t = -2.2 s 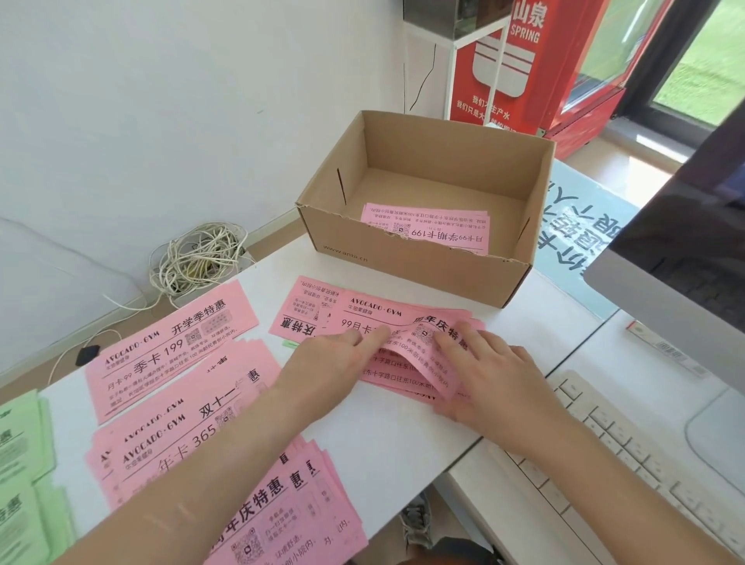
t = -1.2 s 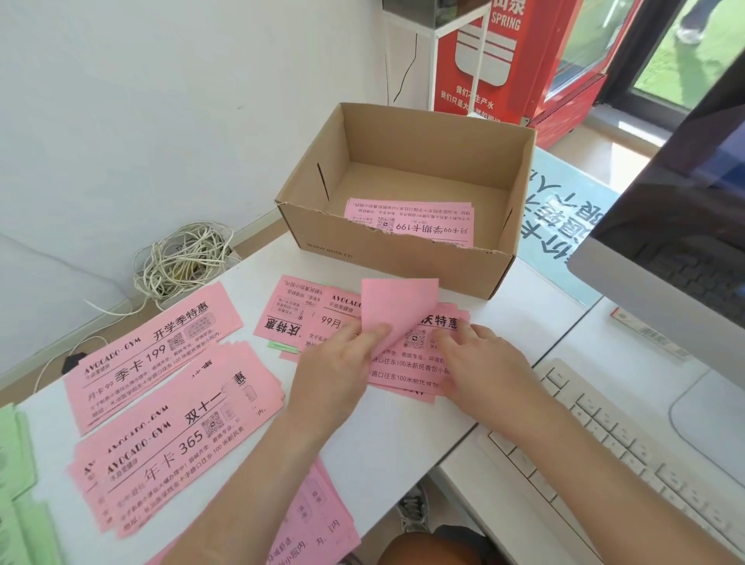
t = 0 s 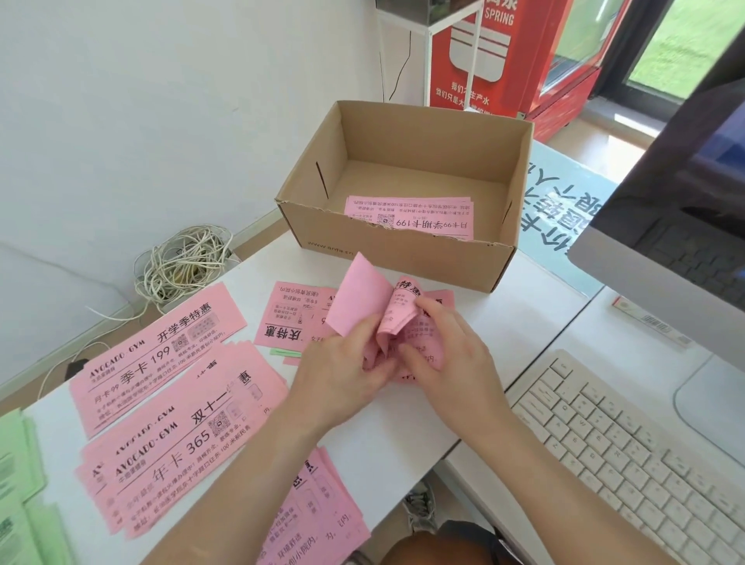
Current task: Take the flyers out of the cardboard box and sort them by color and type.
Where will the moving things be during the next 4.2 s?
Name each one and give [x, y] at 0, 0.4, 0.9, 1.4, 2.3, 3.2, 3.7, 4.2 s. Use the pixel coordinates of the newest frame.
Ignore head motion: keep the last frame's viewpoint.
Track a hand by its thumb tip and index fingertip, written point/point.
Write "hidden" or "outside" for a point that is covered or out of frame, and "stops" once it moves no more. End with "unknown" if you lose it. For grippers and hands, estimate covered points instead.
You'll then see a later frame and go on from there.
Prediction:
bunch of pink anniversary flyers: [378, 317] [376, 318] [397, 321] [376, 314] [377, 319] [394, 358] [416, 379] [411, 365]
left hand: [398, 351]/[387, 322] [350, 319]/[336, 340] [414, 358]/[400, 339] [348, 327]/[341, 335] [350, 323]/[346, 318] [344, 379]/[349, 370] [342, 344]/[321, 298] [326, 338]/[348, 328]
right hand: [405, 343]/[412, 294] [455, 336]/[473, 295] [429, 310]/[448, 294] [447, 328]/[450, 298] [459, 316]/[446, 302] [455, 365]/[445, 359] [480, 341]/[456, 341] [467, 332]/[458, 315]

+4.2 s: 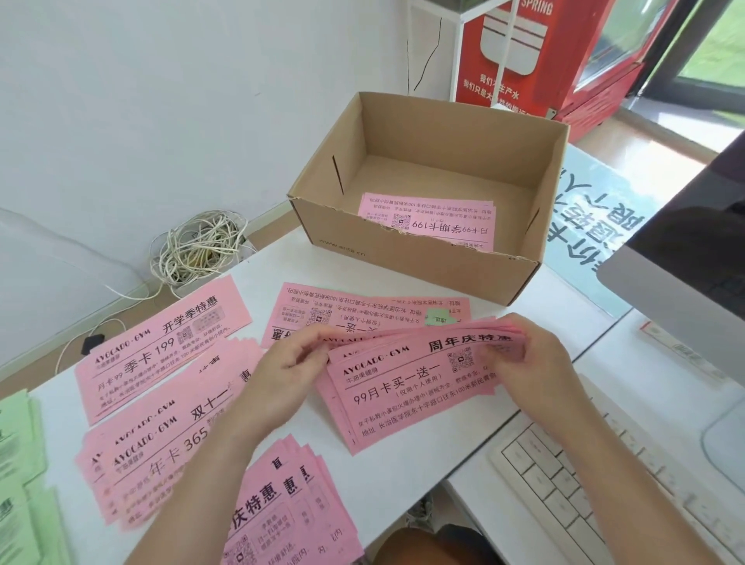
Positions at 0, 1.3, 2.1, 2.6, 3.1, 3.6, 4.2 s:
bunch of pink anniversary flyers: [417, 380] [403, 411] outside hidden outside outside outside
left hand: [330, 344]/[353, 337] [359, 401]/[354, 370] outside outside outside/[3, 550] outside outside
right hand: [479, 348]/[471, 330] [484, 380]/[482, 326] [257, 504]/[240, 462] [145, 543]/[177, 529] [231, 444]/[185, 424] [254, 532]/[209, 532] [259, 554]/[245, 507]

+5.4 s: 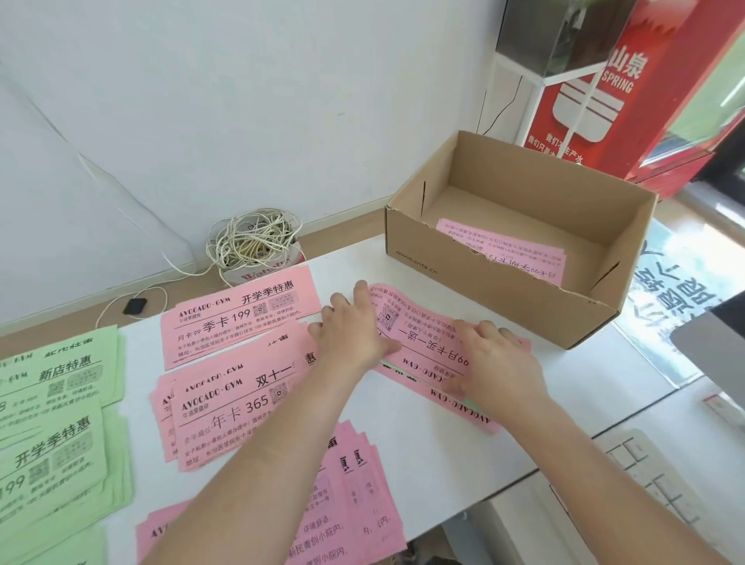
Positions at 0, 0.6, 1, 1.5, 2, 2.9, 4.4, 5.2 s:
pink anniversary flyer: [421, 335] [430, 342] [403, 333] [386, 339] outside [256, 556] [323, 520] [323, 520]
bunch of green 365 flyers: [465, 390] [465, 390] [465, 390] [465, 390] [465, 390] [465, 390] [424, 342] [429, 349]
left hand: [403, 344]/[361, 284] [368, 335]/[375, 323] [332, 304]/[355, 283] [347, 359]/[323, 288] outside/[201, 558] outside/[229, 490] [431, 379]/[428, 346] [393, 390]/[418, 362]
right hand: [436, 378]/[454, 319] [438, 369]/[459, 327] [455, 369]/[465, 317] [424, 322]/[413, 306] [363, 539]/[354, 537] [315, 562]/[357, 442] [486, 419]/[476, 389] [479, 395]/[485, 325]

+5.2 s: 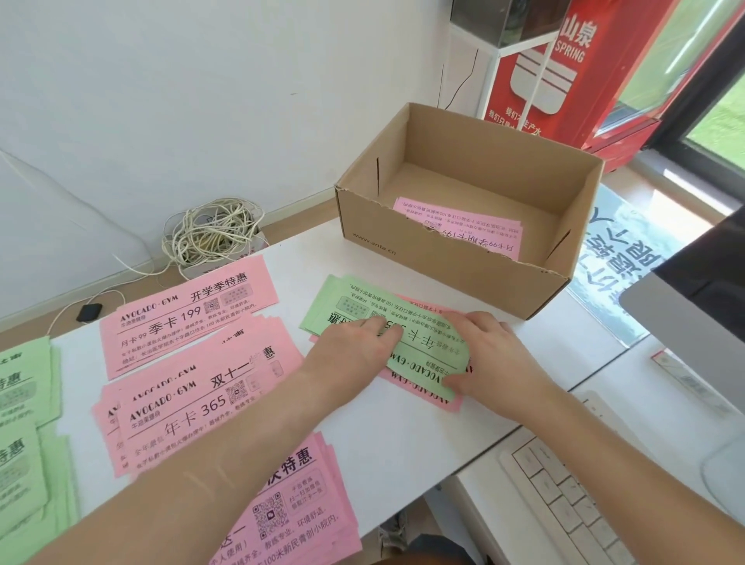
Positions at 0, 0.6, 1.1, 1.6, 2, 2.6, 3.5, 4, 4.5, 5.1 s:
bunch of green 365 flyers: [390, 332] [392, 333] [392, 335] [390, 347] [408, 386] [555, 280] [495, 354] [423, 371] [430, 373] [428, 375]
left hand: [358, 377]/[381, 346] [397, 334]/[387, 328] [420, 343]/[418, 317] [386, 404]/[413, 369] [371, 401]/[379, 383] [424, 388]/[414, 348] [399, 343]/[404, 329] [325, 401]/[381, 394] [359, 341]/[373, 357] [366, 366]/[394, 342]
right hand: [441, 373]/[445, 304] [464, 321]/[460, 310] [447, 341]/[446, 326] [434, 375]/[433, 336] [446, 404]/[420, 392] [580, 307]/[576, 295] [526, 425]/[505, 391] [441, 427]/[445, 374] [426, 424]/[416, 396] [471, 370]/[509, 282]

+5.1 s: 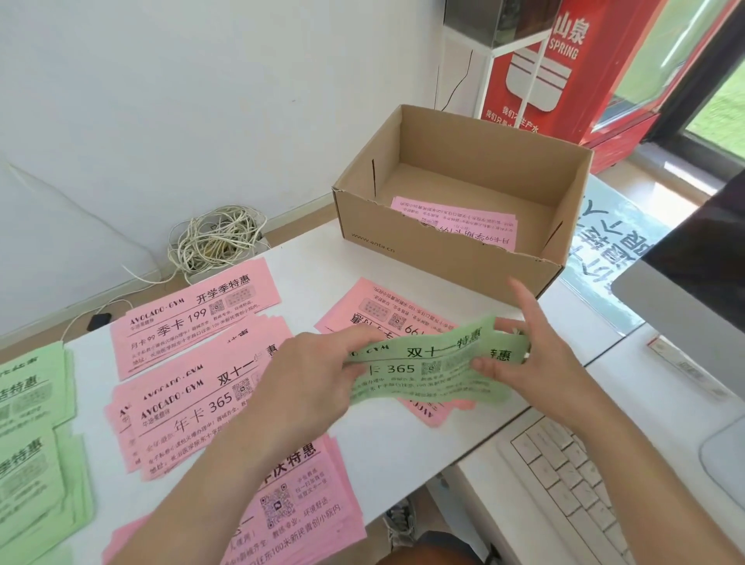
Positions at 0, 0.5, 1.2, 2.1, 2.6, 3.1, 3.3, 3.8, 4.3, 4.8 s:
bunch of green 365 flyers: [425, 365] [420, 354] [387, 377] outside [35, 469] outside outside outside outside outside
pink 199 quarterly-card flyers: [390, 319] [390, 319] [390, 319] [390, 319] [390, 319] [390, 319] [390, 319] [390, 319] [390, 319] [391, 359]
left hand: [365, 357]/[390, 334] [359, 374]/[365, 348] [297, 372]/[273, 351] outside outside outside outside outside outside [372, 423]/[382, 396]
right hand: [467, 360]/[502, 273] [475, 354]/[478, 310] [446, 317]/[426, 303] outside outside outside outside outside outside/[91, 553] [432, 403]/[446, 318]

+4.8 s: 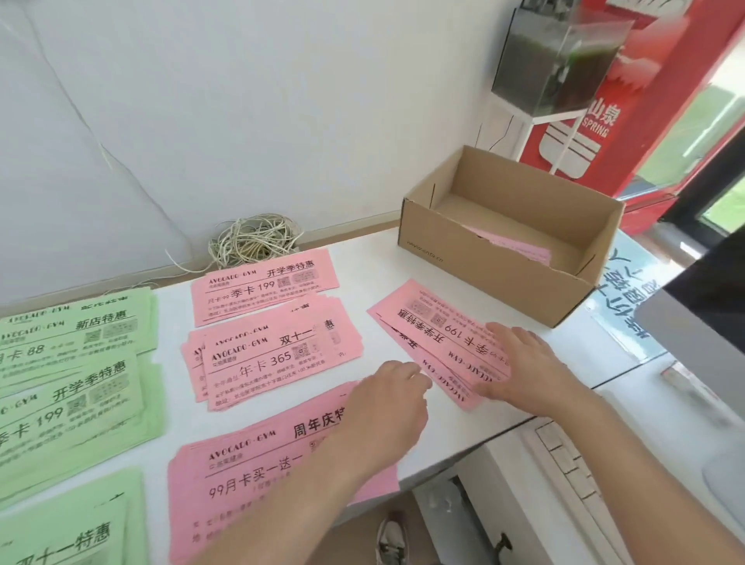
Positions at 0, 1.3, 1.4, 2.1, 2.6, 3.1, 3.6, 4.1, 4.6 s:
pink 199 quarterly-card flyers: [448, 332] [463, 375] [463, 373] [408, 268] [458, 332] [442, 352] [468, 335] [451, 329] [466, 394]
pink 199 semester-card flyer: [433, 368] [433, 368] [433, 368] [456, 356] [497, 373] [514, 328] [553, 265] [477, 353] [485, 359]
left hand: [418, 390]/[426, 373] [430, 402]/[439, 370] [424, 382]/[431, 378] [389, 295]/[394, 297] [443, 363]/[446, 360] [416, 368]/[432, 371] [425, 358]/[449, 357] [409, 332]/[413, 325] [444, 375]/[446, 350]
right hand: [469, 385]/[487, 318] [498, 399]/[489, 347] [501, 388]/[492, 350] [474, 427]/[468, 397] [517, 388]/[511, 378] [559, 337]/[546, 331] [577, 300]/[576, 292] [474, 381]/[455, 374] [494, 367]/[482, 292]

